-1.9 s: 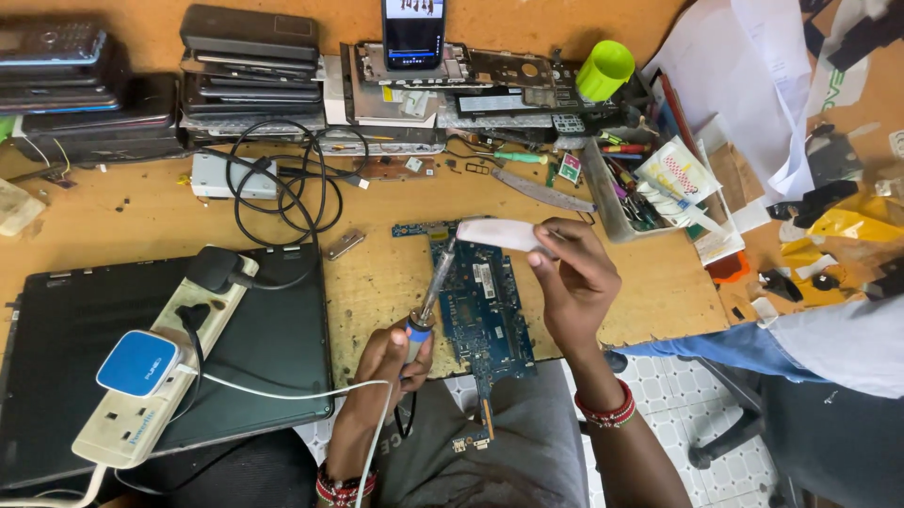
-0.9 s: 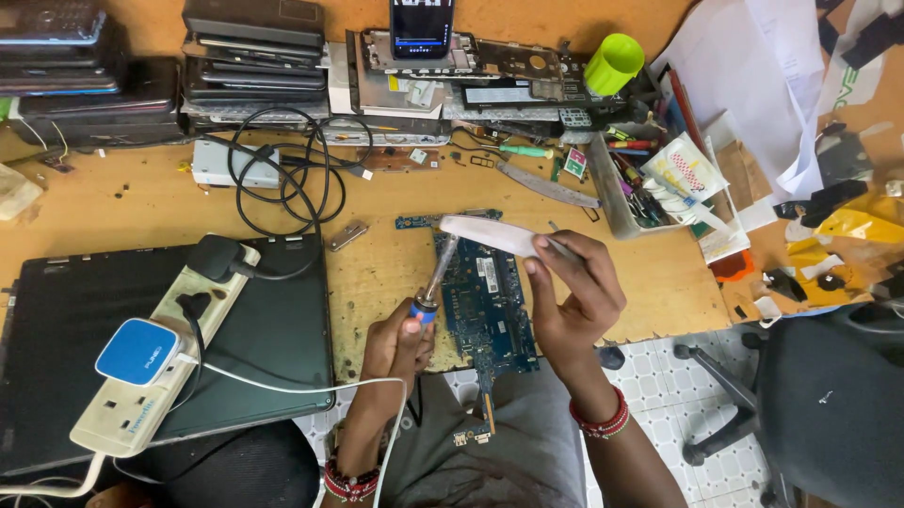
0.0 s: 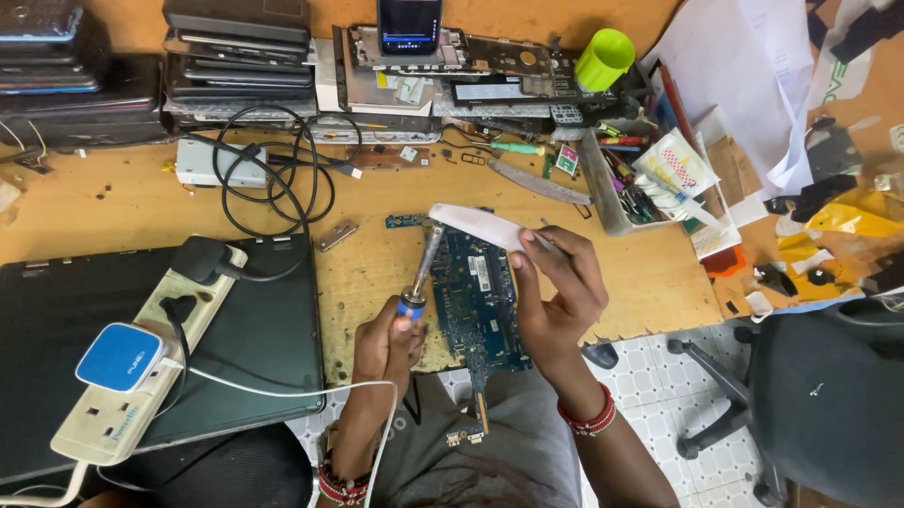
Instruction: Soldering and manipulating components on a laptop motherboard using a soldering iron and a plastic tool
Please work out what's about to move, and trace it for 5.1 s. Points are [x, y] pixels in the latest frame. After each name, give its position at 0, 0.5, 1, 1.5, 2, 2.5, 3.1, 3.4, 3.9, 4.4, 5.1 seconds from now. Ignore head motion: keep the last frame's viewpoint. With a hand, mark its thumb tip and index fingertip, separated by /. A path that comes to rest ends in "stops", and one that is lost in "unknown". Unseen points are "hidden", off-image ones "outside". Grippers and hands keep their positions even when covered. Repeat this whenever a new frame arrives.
blue-handled soldering iron: [412, 299] [416, 303] [436, 304] [414, 301] [424, 302] [425, 302] [419, 306] [413, 303] [412, 311] [413, 313] [415, 319]
white curved nail file: [496, 230] [542, 224] [488, 227] [543, 234] [509, 240] [534, 237] [496, 233] [537, 236] [496, 231] [496, 237] [527, 225]
left hand: [409, 317]/[429, 314] [413, 318]/[431, 319] [434, 324]/[437, 324] [424, 319]/[425, 324] [423, 321]/[440, 323] [426, 321]/[427, 335] [420, 323]/[434, 324] [414, 323]/[431, 324] [411, 329]/[429, 338] [406, 328]/[427, 342] [406, 333]/[424, 353]
right hand: [520, 251]/[527, 236] [552, 245]/[562, 233] [515, 250]/[520, 235] [556, 256]/[567, 240] [527, 260]/[534, 246] [553, 260]/[559, 246] [521, 249]/[527, 238] [552, 258]/[561, 246] [515, 248]/[521, 232] [517, 256]/[524, 241] [539, 243]/[549, 225]

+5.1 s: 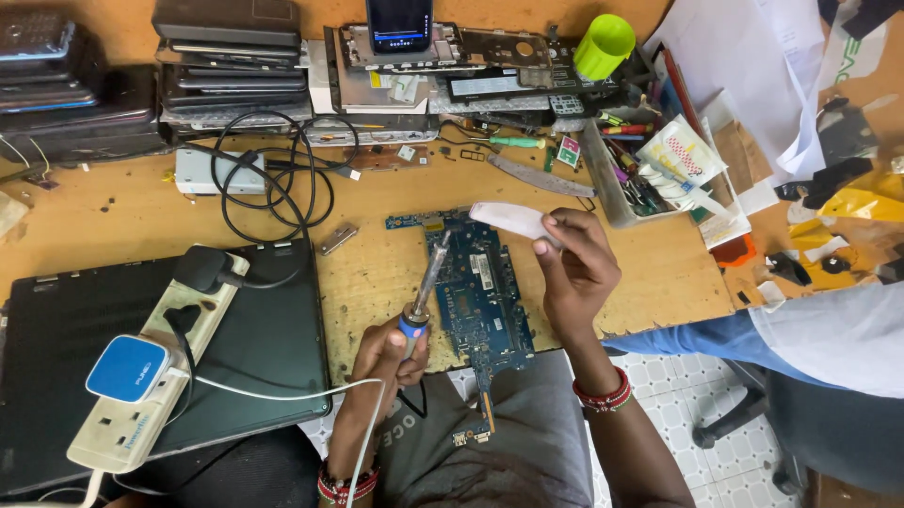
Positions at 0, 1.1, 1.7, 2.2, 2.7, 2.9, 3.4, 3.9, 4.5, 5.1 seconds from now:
blue-handled soldering iron: [414, 320] [434, 309] [451, 313] [440, 304] [450, 309] [448, 310] [438, 307] [443, 311] [432, 310] [426, 308]
white curved nail file: [524, 222] [559, 239] [515, 233] [587, 253] [529, 238] [526, 238] [560, 258] [510, 232] [547, 246] [548, 239]
left hand: [404, 335]/[424, 354] [431, 331]/[444, 339] [445, 333]/[451, 323] [441, 327]/[443, 319] [450, 330]/[452, 318] [448, 334]/[452, 325] [436, 330]/[444, 325] [438, 331]/[448, 334] [426, 328]/[443, 335] [429, 329]/[440, 333]
right hand: [537, 240]/[546, 221] [571, 264]/[583, 247] [542, 264]/[532, 248] [607, 286]/[606, 268] [554, 268]/[547, 252] [552, 267]/[545, 253] [579, 286]/[580, 269] [537, 260]/[531, 244] [565, 277]/[564, 256] [566, 268]/[560, 249]

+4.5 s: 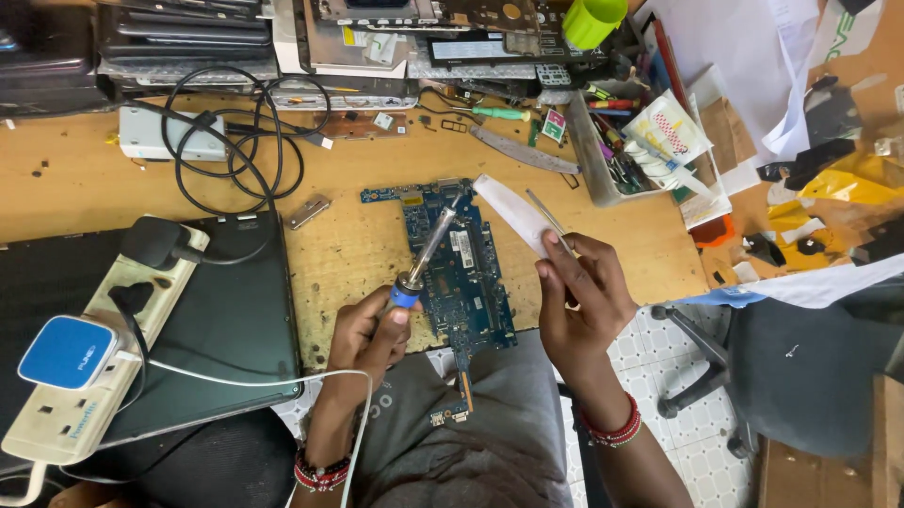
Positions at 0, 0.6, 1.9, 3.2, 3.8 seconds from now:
blue-handled soldering iron: [407, 289] [400, 288] [411, 287] [417, 306] [413, 311]
white curved nail file: [528, 224] [529, 217] [541, 225] [499, 243] [499, 268]
left hand: [401, 308]/[418, 315] [403, 309]/[416, 314] [412, 309]/[419, 310] [393, 315]/[417, 344] [384, 308]/[410, 346]
right hand: [546, 257]/[546, 235] [548, 247]/[542, 228] [567, 263]/[562, 238] [535, 262]/[510, 242] [543, 296]/[517, 274]

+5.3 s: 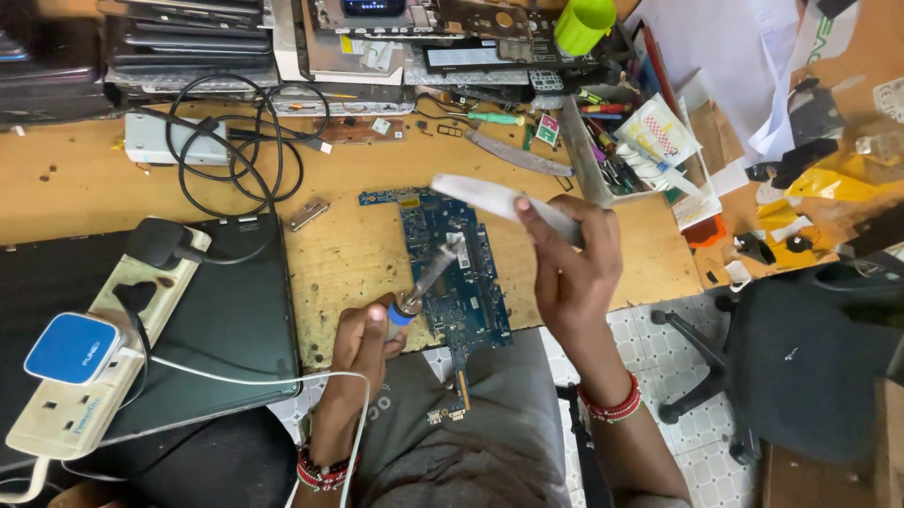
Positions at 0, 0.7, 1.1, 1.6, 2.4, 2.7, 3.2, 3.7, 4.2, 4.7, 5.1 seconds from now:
blue-handled soldering iron: [404, 308] [408, 300] [393, 282] [416, 255] [532, 274] [585, 256] [563, 238] [559, 242] [567, 239] [577, 249] [565, 327]
white curved nail file: [506, 203] [483, 237] [620, 260] [636, 248] [640, 255] stops
left hand: [381, 299]/[404, 337] [380, 300]/[408, 331] [380, 293]/[409, 296] [405, 308]/[410, 271] [524, 392]/[526, 310] [472, 329]/[459, 272] [404, 266]/[386, 228] [416, 253]/[390, 224] [435, 266]/[419, 238] [380, 243]/[377, 198] [373, 271]/[372, 219]
right hand: [543, 228]/[522, 207] [536, 253]/[512, 236] [643, 285]/[644, 270] [624, 280]/[634, 266] [528, 317]/[537, 309] [580, 298]/[600, 291] [573, 262]/[591, 253] [567, 265]/[586, 258] [578, 264]/[595, 258] [605, 268]/[596, 258] [581, 364]/[604, 349]

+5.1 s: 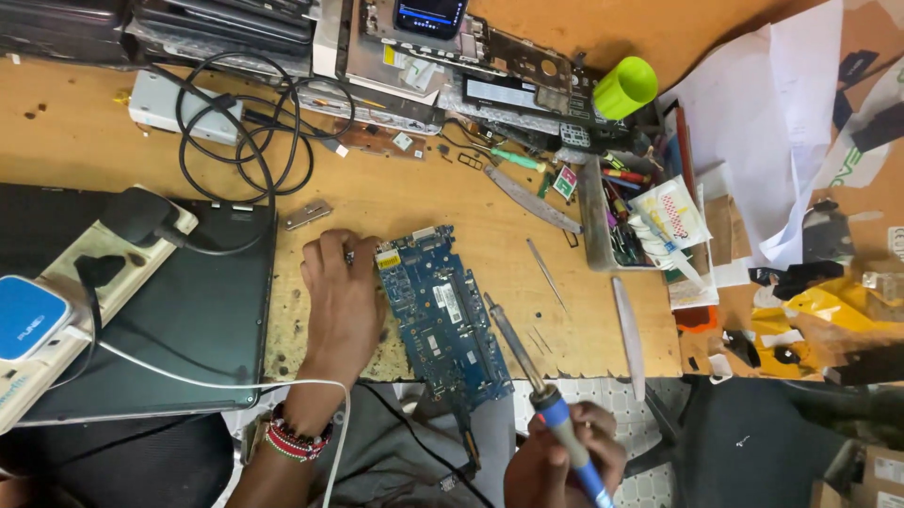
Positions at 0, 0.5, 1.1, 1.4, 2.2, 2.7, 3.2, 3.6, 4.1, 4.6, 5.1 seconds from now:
blue-handled soldering iron: [548, 402] [547, 346] [546, 281] [537, 323] [524, 325] [517, 323] stops
left hand: [362, 294]/[374, 242] [354, 271]/[376, 233] [378, 254]/[392, 233] stops

